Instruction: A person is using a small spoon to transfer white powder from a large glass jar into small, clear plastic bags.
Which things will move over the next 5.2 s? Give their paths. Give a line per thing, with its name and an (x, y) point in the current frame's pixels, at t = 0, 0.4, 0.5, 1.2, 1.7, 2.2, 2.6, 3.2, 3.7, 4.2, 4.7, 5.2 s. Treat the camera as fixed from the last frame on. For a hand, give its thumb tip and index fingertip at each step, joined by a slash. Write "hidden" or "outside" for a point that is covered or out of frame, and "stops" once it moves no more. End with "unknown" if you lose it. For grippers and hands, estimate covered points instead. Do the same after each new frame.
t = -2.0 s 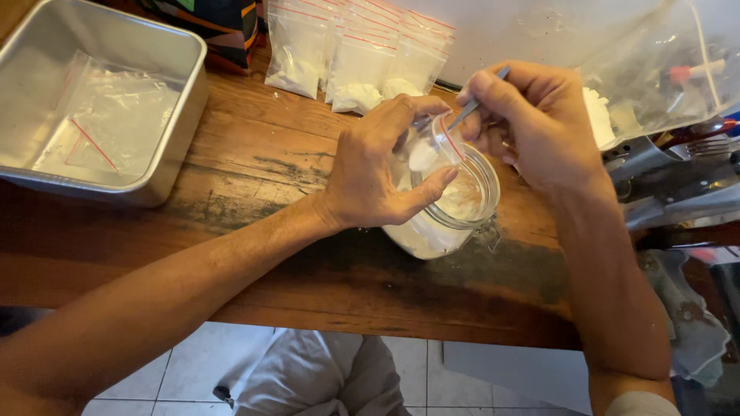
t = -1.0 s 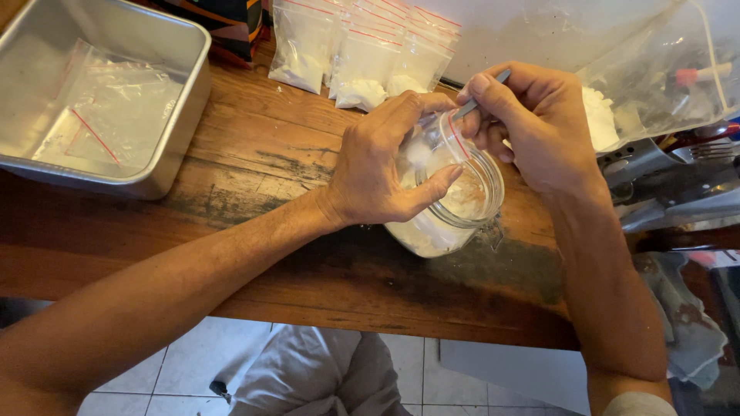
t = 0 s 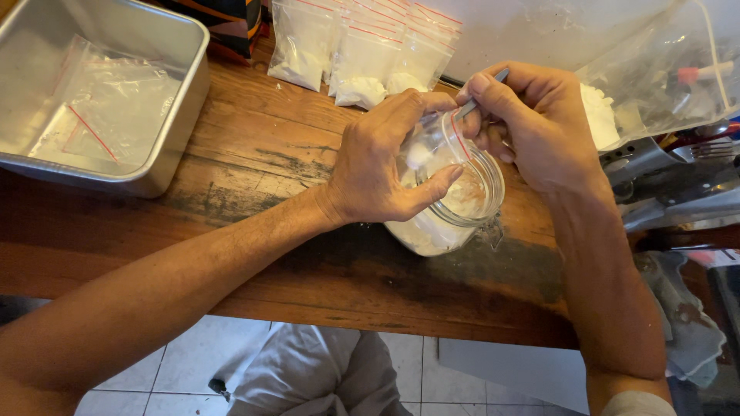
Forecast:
small metal spoon: (457, 116) (458, 116) (458, 115) (458, 115) (511, 100) (444, 197) (458, 172) (500, 142) (517, 87) (465, 112) stops
clear zip bag with white powder: (429, 149) (430, 149) (429, 149) (430, 149) (414, 121) (415, 119) (419, 129) (425, 138) (428, 146) stops
left hand: (458, 168)/(457, 105) (458, 168)/(458, 107) (456, 168)/(456, 108) (458, 168)/(458, 107) (447, 132)/(438, 91) (446, 129)/(437, 89) (458, 146)/(443, 96) (455, 158)/(447, 103) (459, 165)/(453, 113) stops
right hand: (475, 79)/(463, 101) (474, 78)/(464, 101) (475, 76)/(464, 100) (476, 76)/(463, 102) (540, 58)/(526, 81) (434, 194)/(444, 208) (450, 154)/(453, 182) (501, 107)/(499, 132) (542, 44)/(524, 70) (486, 71)/(470, 98) (480, 73)/(467, 98) (479, 73)/(468, 98)

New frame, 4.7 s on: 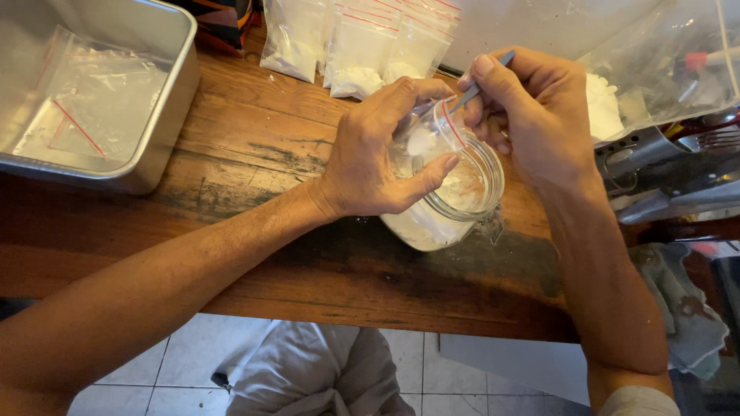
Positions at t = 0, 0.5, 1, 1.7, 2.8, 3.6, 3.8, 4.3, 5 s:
small metal spoon: (460, 102) (459, 102) (457, 104) (457, 102) (457, 101) (458, 101) (456, 103) (455, 104) (538, 57)
clear zip bag with white powder: (424, 138) (424, 138) (425, 139) (424, 139) (424, 139) (424, 139) (425, 139) (425, 139) (412, 120)
left hand: (456, 158)/(451, 98) (457, 157)/(451, 96) (454, 158)/(453, 93) (454, 159)/(453, 97) (454, 158)/(455, 95) (453, 159)/(454, 96) (455, 157)/(455, 96) (453, 159)/(456, 95) (445, 134)/(436, 82)
right hand: (478, 60)/(464, 86) (476, 60)/(465, 86) (475, 64)/(461, 88) (472, 62)/(459, 89) (471, 62)/(460, 89) (472, 62)/(460, 87) (472, 63)/(459, 92) (471, 62)/(458, 91) (566, 13)/(541, 41)

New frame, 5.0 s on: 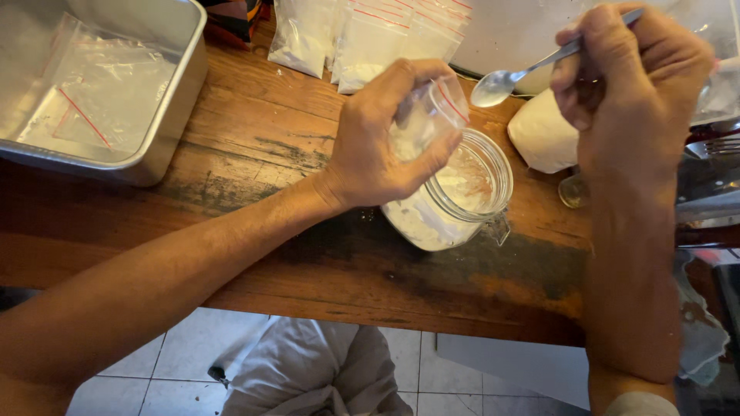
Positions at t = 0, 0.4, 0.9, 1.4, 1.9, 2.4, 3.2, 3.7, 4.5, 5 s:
small metal spoon: (553, 58) (443, 170) (453, 175) (476, 137) (527, 75) (475, 94) (467, 97) (469, 97) (463, 165) (459, 204)
clear zip bag with white powder: (424, 118) (416, 108) (421, 117) (424, 116) (429, 131) (431, 135) (433, 136) (431, 134) (421, 116) (428, 132)
left hand: (457, 133)/(450, 80) (450, 117)/(437, 68) (455, 127)/(445, 78) (459, 125)/(444, 79) (460, 148)/(455, 91) (465, 150)/(462, 94) (460, 151)/(465, 91) (463, 150)/(458, 92) (450, 126)/(445, 77) (459, 143)/(457, 91)
right hand: (584, 13)/(556, 42) (446, 159)/(439, 174) (450, 161)/(455, 190) (477, 98)/(479, 135) (555, 25)/(535, 57) (501, 54)/(481, 79) (490, 56)/(474, 82) (492, 55)/(473, 83) (440, 182)/(438, 186) (450, 203)/(462, 208)

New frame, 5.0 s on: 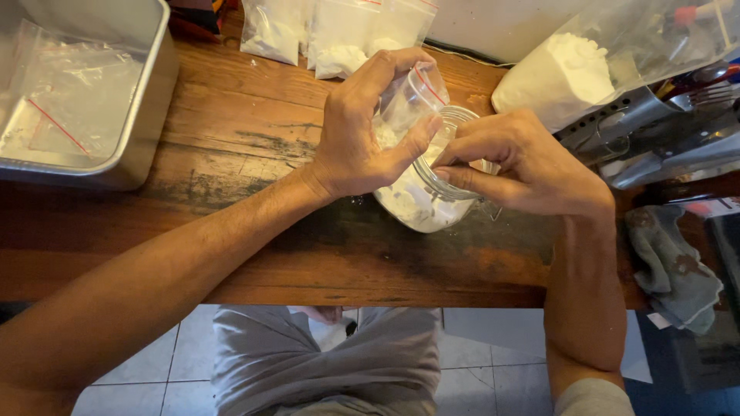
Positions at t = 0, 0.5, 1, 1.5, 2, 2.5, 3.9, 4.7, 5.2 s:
small metal spoon: (444, 179) (470, 146) (531, 83) (468, 95) (465, 96) (464, 98) (467, 97) (440, 173) (458, 174)
clear zip bag with white powder: (406, 109) (414, 114) (420, 119) (417, 123) (416, 123) (417, 122) (418, 124) (397, 84) (417, 114)
left hand: (437, 118)/(430, 64) (442, 126)/(435, 73) (446, 137)/(439, 79) (447, 138)/(438, 81) (447, 139)/(437, 81) (447, 141)/(438, 82) (446, 141)/(438, 83) (424, 91)/(423, 48) (442, 132)/(441, 76)
right hand: (435, 179)/(447, 183) (472, 109)/(464, 141) (571, 33)/(542, 66) (500, 57)/(479, 84) (493, 62)/(476, 87) (490, 64)/(476, 88) (499, 62)/(479, 87) (438, 163)/(447, 171) (464, 146)/(458, 169)

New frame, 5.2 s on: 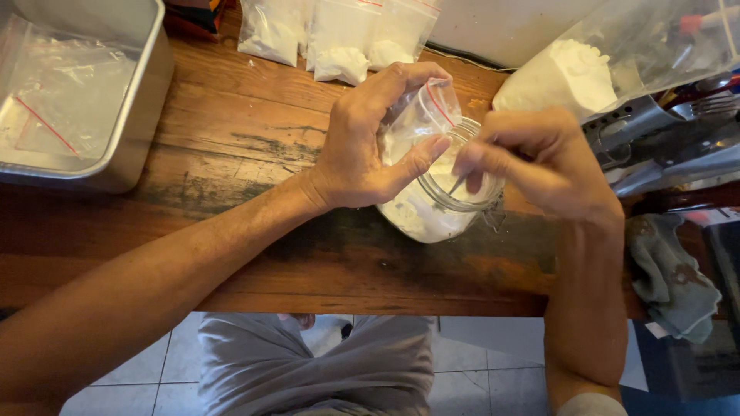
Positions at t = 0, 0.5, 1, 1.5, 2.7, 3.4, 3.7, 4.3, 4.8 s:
small metal spoon: (459, 181) (515, 111) (479, 107) (477, 107) (468, 109) (435, 175) (436, 169) (443, 167) (443, 167)
clear zip bag with white powder: (417, 120) (417, 125) (412, 131) (412, 132) (417, 130) (410, 68) (426, 54) (440, 72) outside
left hand: (443, 139)/(443, 81) (449, 145)/(446, 88) (449, 152)/(444, 91) (450, 155)/(445, 89) (450, 153)/(446, 90) (404, 66)/(413, 22) (409, 53)/(411, 7) (434, 72)/(418, 12) (515, 20)/outside
right hand: (465, 154)/(459, 176) (540, 59)/(524, 91) (515, 69)/(491, 95) (510, 66)/(490, 95) (506, 82)/(481, 95) (446, 172)/(446, 164) (452, 160)/(452, 154) (514, 80)/(507, 62) (483, 26)/(502, 20)

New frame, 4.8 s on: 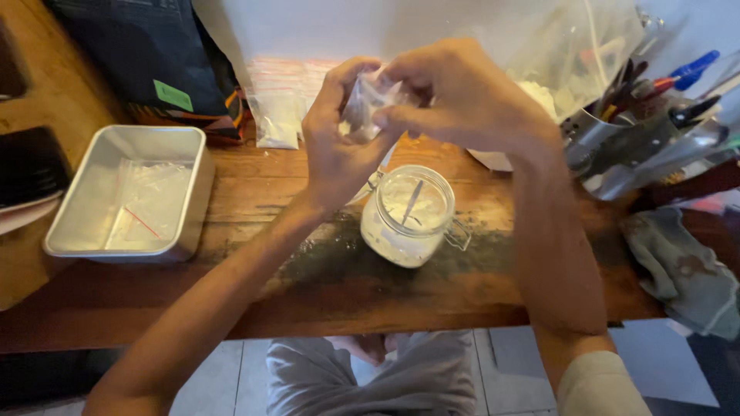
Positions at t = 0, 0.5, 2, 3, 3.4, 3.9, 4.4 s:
clear zip bag with white powder: (369, 112) (375, 119) (370, 116) (363, 130) stops
empty clear zip bag: (151, 207) (151, 207) (151, 207) (151, 207) (151, 207) (152, 207) (213, 111)
left hand: (403, 109)/(376, 67) (372, 102)/(371, 95) (359, 97)/(357, 96) unknown
right hand: (385, 116)/(397, 110) (385, 108)/(391, 106) (391, 104)/(389, 105) (398, 65)/(408, 76) (394, 126)/(381, 112) (394, 134)/(380, 114) (383, 117)/(361, 99)

